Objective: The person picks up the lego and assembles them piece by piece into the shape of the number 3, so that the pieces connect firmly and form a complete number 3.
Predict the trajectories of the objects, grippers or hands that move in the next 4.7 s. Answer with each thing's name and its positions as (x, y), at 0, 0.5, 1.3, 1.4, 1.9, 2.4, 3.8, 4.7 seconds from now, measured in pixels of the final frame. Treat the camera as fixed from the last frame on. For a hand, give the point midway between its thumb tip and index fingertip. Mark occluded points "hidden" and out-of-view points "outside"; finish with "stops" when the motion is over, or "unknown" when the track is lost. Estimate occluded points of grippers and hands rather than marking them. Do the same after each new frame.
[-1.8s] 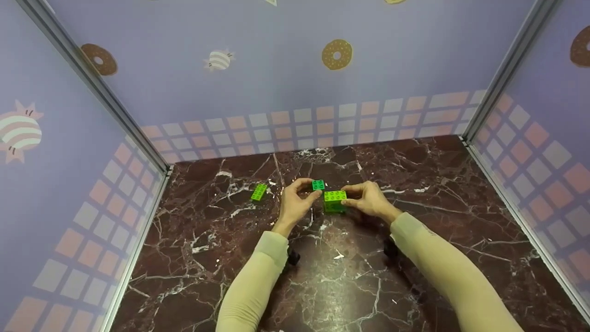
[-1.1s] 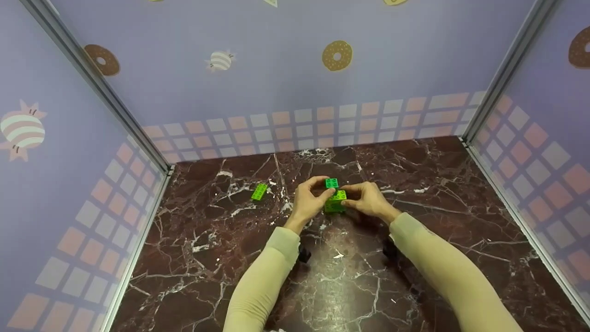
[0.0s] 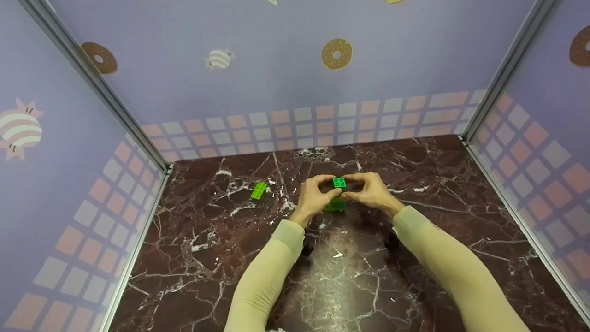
left hand: (335, 180) (335, 181) (336, 183) (336, 183) (336, 184) (337, 185) (330, 185) (298, 175)

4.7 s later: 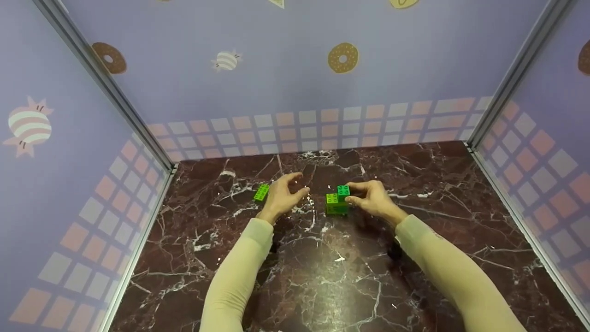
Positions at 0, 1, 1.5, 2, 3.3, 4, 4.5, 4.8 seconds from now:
flat lime green lego plate: (262, 192) (262, 191) (263, 190) (263, 191) (270, 190) (284, 188) (297, 187) (304, 185)
left hand: (302, 178) (266, 182) (262, 184) (261, 188) (267, 186) (281, 184) (294, 182) (301, 181)

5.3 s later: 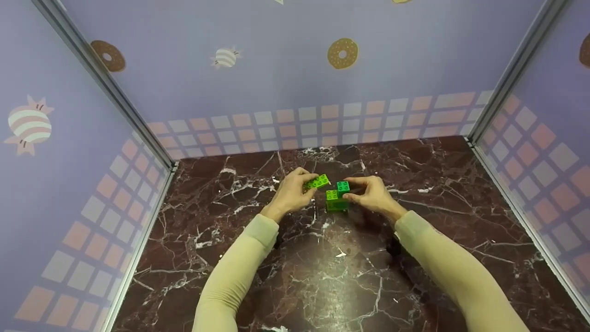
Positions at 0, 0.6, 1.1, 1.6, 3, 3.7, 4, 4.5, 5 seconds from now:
flat lime green lego plate: (318, 182) (333, 181) (338, 183) (339, 184) (338, 184) (338, 185) (338, 185) (337, 182) (337, 177)
left hand: (314, 178) (328, 178) (333, 179) (334, 180) (333, 179) (326, 192) (327, 193) (326, 191) (325, 188)

